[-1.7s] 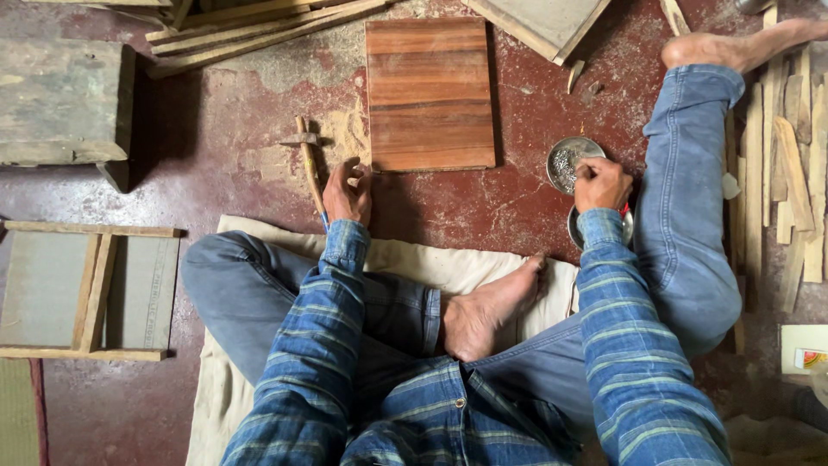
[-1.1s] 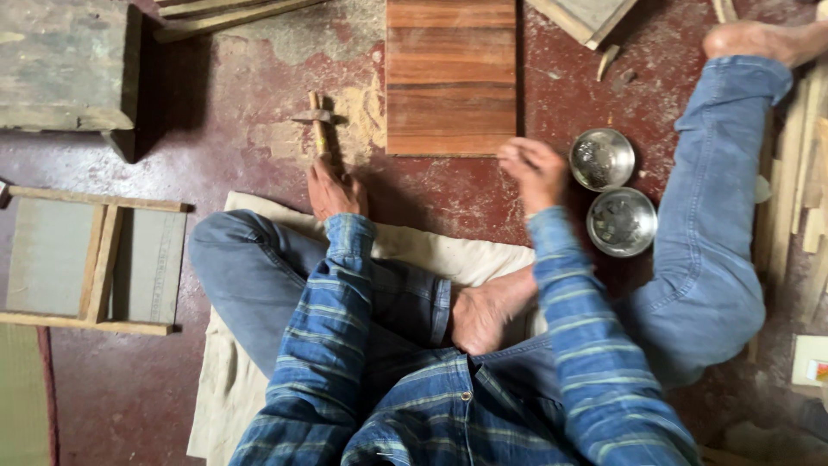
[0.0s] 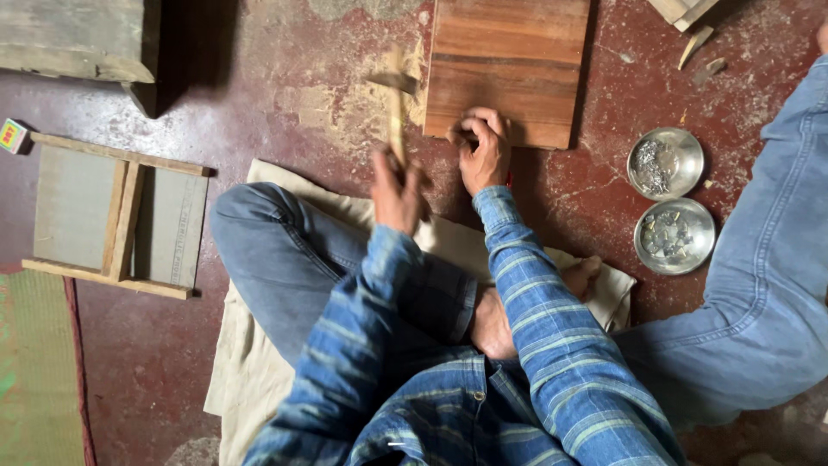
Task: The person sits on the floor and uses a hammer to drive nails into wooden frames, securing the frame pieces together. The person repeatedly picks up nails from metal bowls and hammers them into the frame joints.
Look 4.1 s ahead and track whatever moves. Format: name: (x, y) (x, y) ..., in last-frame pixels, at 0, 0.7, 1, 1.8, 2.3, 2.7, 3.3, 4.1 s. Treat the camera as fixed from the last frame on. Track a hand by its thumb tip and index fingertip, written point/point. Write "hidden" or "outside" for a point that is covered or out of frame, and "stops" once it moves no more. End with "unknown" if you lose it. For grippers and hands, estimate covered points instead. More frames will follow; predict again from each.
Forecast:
hammer with wooden handle: (396, 114) (436, 144) (445, 149) (451, 135) (442, 145) (428, 122) (452, 152) (417, 139)
left hand: (410, 171)/(395, 157) (438, 200)/(422, 162) (439, 199)/(429, 167) (442, 196)/(431, 158) (438, 198)/(427, 160) (434, 194)/(422, 167) (448, 199)/(435, 163) (426, 194)/(407, 162)
right hand: (447, 136)/(457, 134) (451, 143)/(458, 139) (452, 142)/(458, 134) (456, 138)/(464, 134) (460, 139)/(463, 128) (478, 138)/(481, 121) (482, 137)/(489, 123) (482, 139)/(488, 125)

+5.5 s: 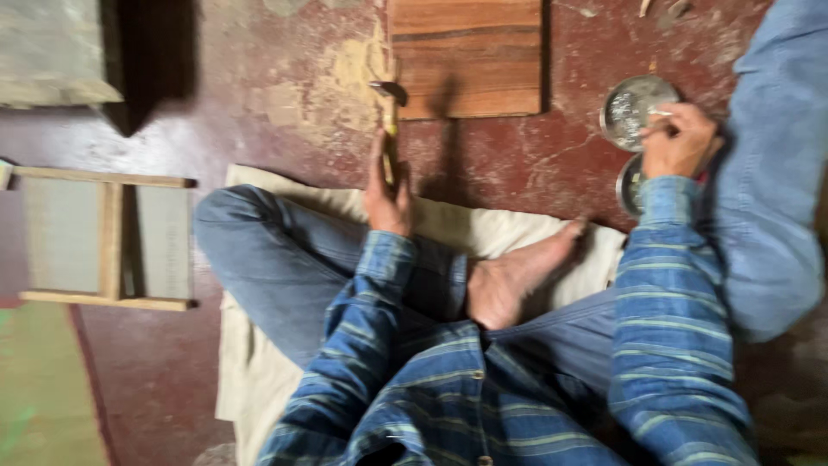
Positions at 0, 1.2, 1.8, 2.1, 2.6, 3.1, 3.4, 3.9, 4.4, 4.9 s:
hammer with wooden handle: (389, 119) (395, 116) (387, 116) (388, 121) (387, 127) (388, 115) (395, 117) (501, 107) (510, 94) (516, 97)
left hand: (405, 165)/(378, 132) (407, 162)/(381, 128) (400, 164)/(373, 129) (401, 162)/(372, 126) (401, 172)/(372, 137) (401, 163)/(374, 128) (407, 166)/(381, 131) (486, 167)/(477, 125) (488, 159)/(490, 109) (491, 162)/(494, 105)
right hand: (663, 128)/(660, 112) (550, 120)/(546, 113) (542, 119)/(544, 101) (549, 102)/(545, 95) (534, 103)/(537, 98) (517, 102)/(526, 101) (515, 102)/(523, 101) (515, 110)/(527, 104) (518, 100)/(531, 93) (518, 101)/(529, 94)

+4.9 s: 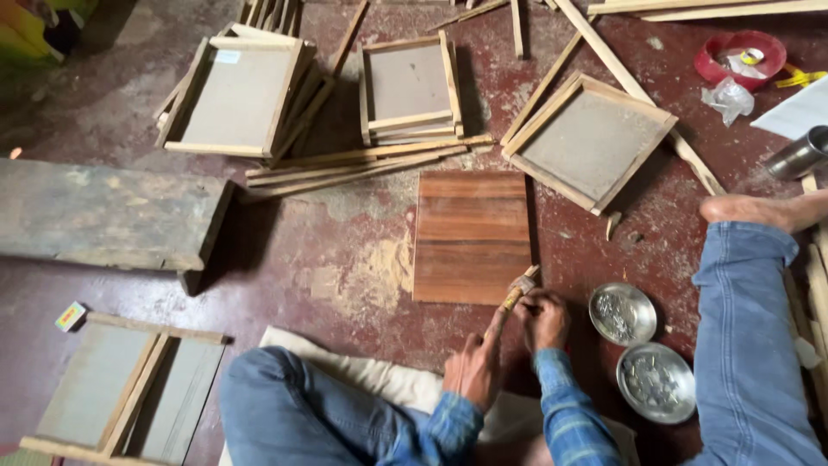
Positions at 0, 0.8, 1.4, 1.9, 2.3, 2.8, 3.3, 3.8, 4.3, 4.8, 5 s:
hammer with wooden handle: (512, 299) (505, 296) (515, 287) (510, 292) (521, 286) (512, 295) (506, 296) (435, 309) (421, 309) (415, 306) (406, 304)
left hand: (494, 348)/(496, 303) (492, 340)/(488, 302) (490, 340)/(493, 302) (490, 340)/(500, 301) (504, 338)/(500, 302) (491, 344)/(496, 304) (489, 336)/(492, 298) (435, 351)/(420, 317) (425, 351)/(408, 318) (420, 347)/(402, 317) (414, 342)/(394, 314)
right hand: (517, 300)/(526, 296) (531, 292)/(533, 285) (530, 288)/(534, 282) (534, 286)/(540, 278) (533, 285)/(535, 279) (529, 290)/(536, 281) (530, 284)/(537, 276) (603, 296)/(611, 288) (613, 308)/(615, 306) (625, 307)/(626, 306) (595, 303)/(597, 295)

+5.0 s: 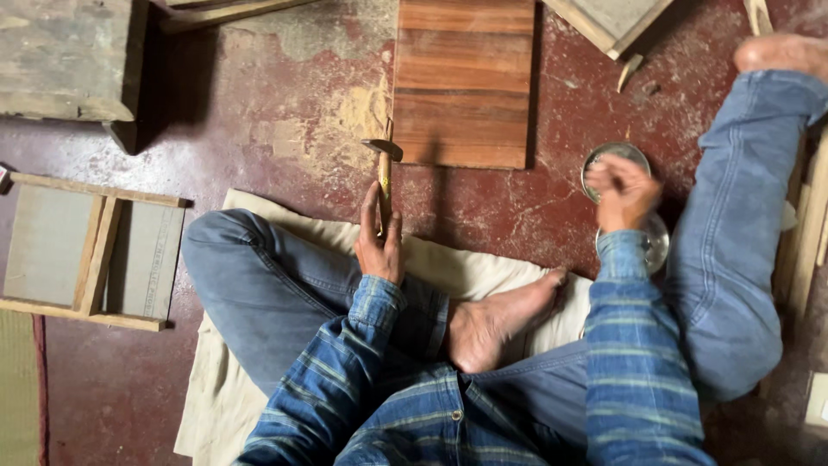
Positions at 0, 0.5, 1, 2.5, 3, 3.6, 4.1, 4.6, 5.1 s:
hammer with wooden handle: (384, 173) (372, 176) (379, 176) (445, 169) (455, 162) (454, 168) (444, 182) (334, 175) (343, 173)
left hand: (396, 216)/(372, 186) (389, 214)/(364, 188) (394, 216)/(370, 187) (442, 225)/(431, 183) (446, 224)/(438, 181) (433, 235)/(432, 197) (431, 229)/(426, 191) (351, 206)/(330, 193) (399, 157)/(382, 153)
right hand: (593, 167)/(597, 158) (457, 161)/(462, 161) (456, 164)/(462, 163) (479, 169)/(474, 159) (483, 168)/(496, 163) (481, 176)/(493, 173) (487, 172)/(493, 168) (515, 179)/(526, 167) (507, 179)/(524, 163)

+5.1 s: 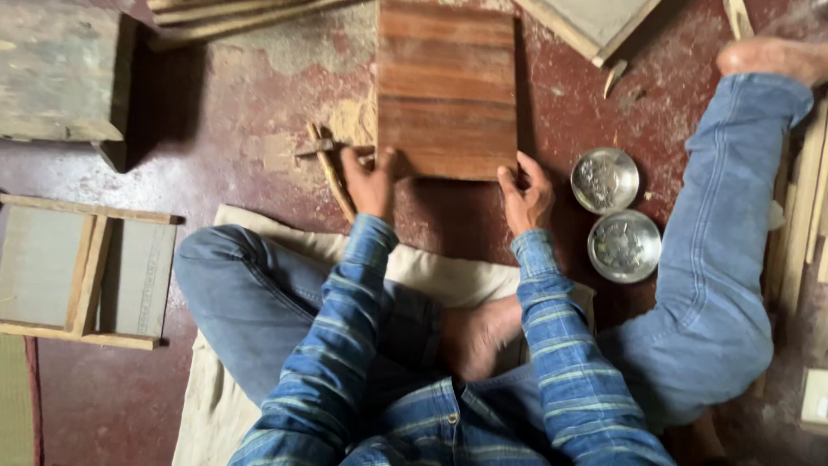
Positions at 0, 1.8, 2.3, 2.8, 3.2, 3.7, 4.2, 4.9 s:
wooden frame with reddish-brown panel: (448, 91) (597, 15) stops
wooden frame with grey backing: hidden hidden hidden hidden (431, 114) (453, 134) (448, 137) (449, 120)
left hand: (388, 151)/(370, 147) (331, 11)/outside unknown
right hand: (498, 172)/(515, 155) (490, 190)/(488, 182) (480, 206)/(479, 199) (473, 104)/(470, 98) (496, 189)/(505, 163) (497, 229)/(506, 197) (494, 228)/(498, 211) (481, 188)/(490, 157)

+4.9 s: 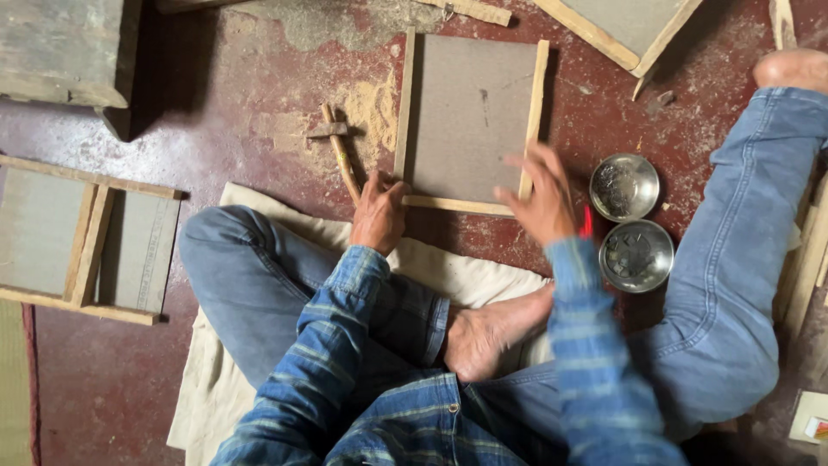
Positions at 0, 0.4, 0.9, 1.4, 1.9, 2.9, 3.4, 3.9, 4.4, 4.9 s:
wooden frame with grey backing: (471, 120) (459, 119) (452, 118) (478, 124) (490, 111) (438, 142) (467, 95) (499, 85) stops
short wooden strip: (466, 8) (442, 4) (461, 49) (501, 71) (517, 45) (563, 83) (585, 141) (519, 145) (506, 166) (492, 157)
left hand: (400, 205)/(406, 192) (398, 202)/(406, 191) (396, 202)/(403, 192) (399, 201)/(410, 183) (428, 167)/(402, 129) (456, 151)/(433, 134) (450, 190)/(436, 170) (497, 164)/(495, 145) (488, 167)/(509, 146) (474, 166)/(493, 145)
right hand: (498, 191)/(510, 161) (484, 34)/outside (511, 73)/(511, 53) (533, 115)/(550, 86) (543, 100)/(566, 63) (598, 109)/(599, 96) (625, 165)/(613, 153) (569, 173)/(548, 164) (564, 170)/(573, 148) (541, 171)/(543, 150)

